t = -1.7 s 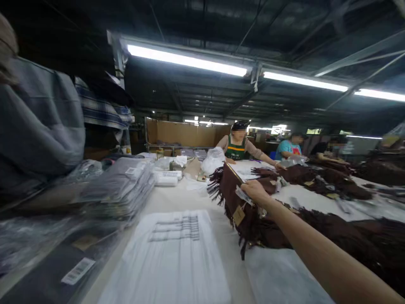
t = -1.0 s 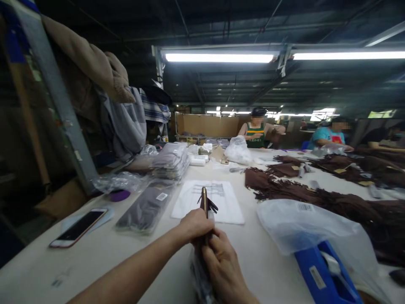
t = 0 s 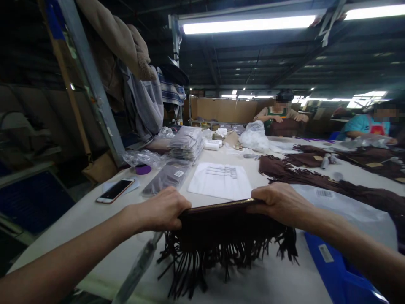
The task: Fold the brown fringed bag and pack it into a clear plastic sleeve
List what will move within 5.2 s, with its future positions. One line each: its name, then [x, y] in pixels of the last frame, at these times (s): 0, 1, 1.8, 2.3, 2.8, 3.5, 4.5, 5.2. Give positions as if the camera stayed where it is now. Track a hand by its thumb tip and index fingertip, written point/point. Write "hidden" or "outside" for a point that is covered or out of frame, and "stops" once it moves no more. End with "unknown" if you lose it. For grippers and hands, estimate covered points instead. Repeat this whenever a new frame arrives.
brown fringed bag: [225, 232] [226, 191] [214, 241] [215, 236] [210, 242] [210, 243] [206, 242] [204, 243]
left hand: [178, 221]/[180, 221] [184, 168]/[184, 172] [217, 272]/[225, 258] [216, 257]/[236, 244] [237, 294]/[236, 262] [180, 221]/[184, 225] [166, 251]/[174, 225] [149, 262]/[146, 277]
right hand: [247, 207]/[265, 209] [266, 186]/[270, 189] [269, 285]/[251, 271] unknown

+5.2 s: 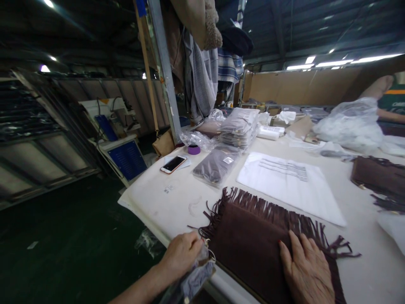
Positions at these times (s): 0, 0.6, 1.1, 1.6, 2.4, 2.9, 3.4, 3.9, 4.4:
brown fringed bag: [263, 252] [263, 251] [261, 245] [266, 248] [274, 258] [274, 258] [274, 258] [282, 242] [280, 221]
left hand: [200, 240]/[197, 253] [213, 239]/[209, 248] [214, 217]/[235, 227] [246, 243]/[243, 218] [274, 266]/[271, 230] [279, 267]/[259, 226] [226, 208]/[224, 211] [248, 198]/[251, 207] [261, 198]/[266, 212]
right hand: [291, 255]/[281, 242] [294, 258]/[280, 245] [296, 258]/[282, 245] [291, 256]/[282, 243] [287, 255]/[284, 239] [286, 255]/[279, 242] [374, 282]/[363, 279] [338, 246]/[331, 248] [309, 220]/[296, 223]

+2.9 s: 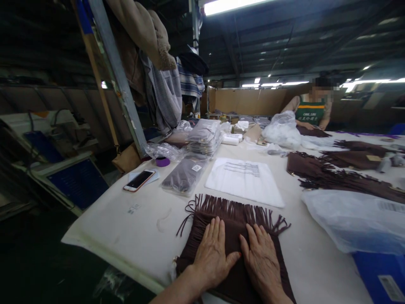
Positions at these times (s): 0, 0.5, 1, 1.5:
brown fringed bag: [233, 250] [233, 250] [237, 231] [237, 213]
left hand: [238, 254]/[223, 223] [192, 214]/[191, 217] [211, 200]/[214, 207] [222, 197]/[228, 209]
right hand: [244, 242]/[240, 233] [296, 242]/[293, 243] [276, 222]/[271, 225] [257, 207]/[249, 212]

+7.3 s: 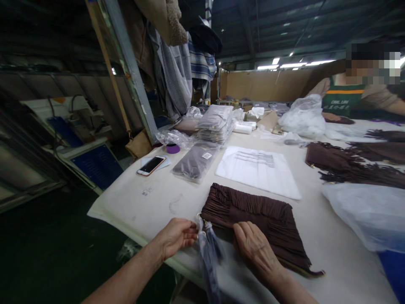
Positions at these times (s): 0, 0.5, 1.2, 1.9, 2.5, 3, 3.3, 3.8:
left hand: [200, 223]/[197, 229] [219, 240]/[219, 229] [211, 236]/[212, 231] [210, 244]/[209, 240] [215, 233]/[212, 246] [206, 245]/[203, 243] [196, 228]/[197, 227] [199, 211]/[198, 212]
right hand: [243, 234]/[235, 237] [241, 229]/[235, 232] [223, 250]/[220, 244] [218, 237]/[220, 245] [212, 250]/[212, 256] [227, 264]/[225, 244] [225, 254]/[219, 253] [226, 262]/[219, 244]

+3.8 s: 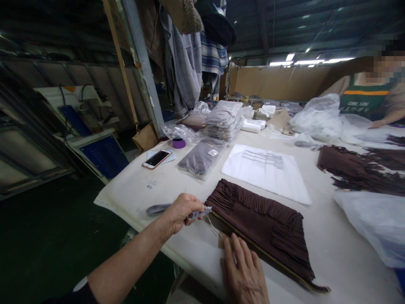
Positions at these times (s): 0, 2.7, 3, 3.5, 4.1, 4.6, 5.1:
brown fringed bag: [261, 226] [252, 216] stops
small clear plastic sheet: hidden hidden hidden hidden outside outside [266, 246]
right hand: [229, 261]/[223, 242] outside outside outside unknown

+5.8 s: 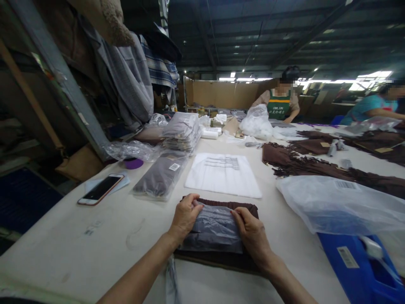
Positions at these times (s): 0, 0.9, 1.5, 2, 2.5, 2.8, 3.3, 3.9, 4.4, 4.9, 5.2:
left hand: [201, 205]/[201, 199] [210, 231]/[211, 227] [206, 238]/[214, 219] unknown
right hand: [233, 212]/[233, 217] [226, 224]/[220, 220] [236, 229]/[230, 209] outside unknown

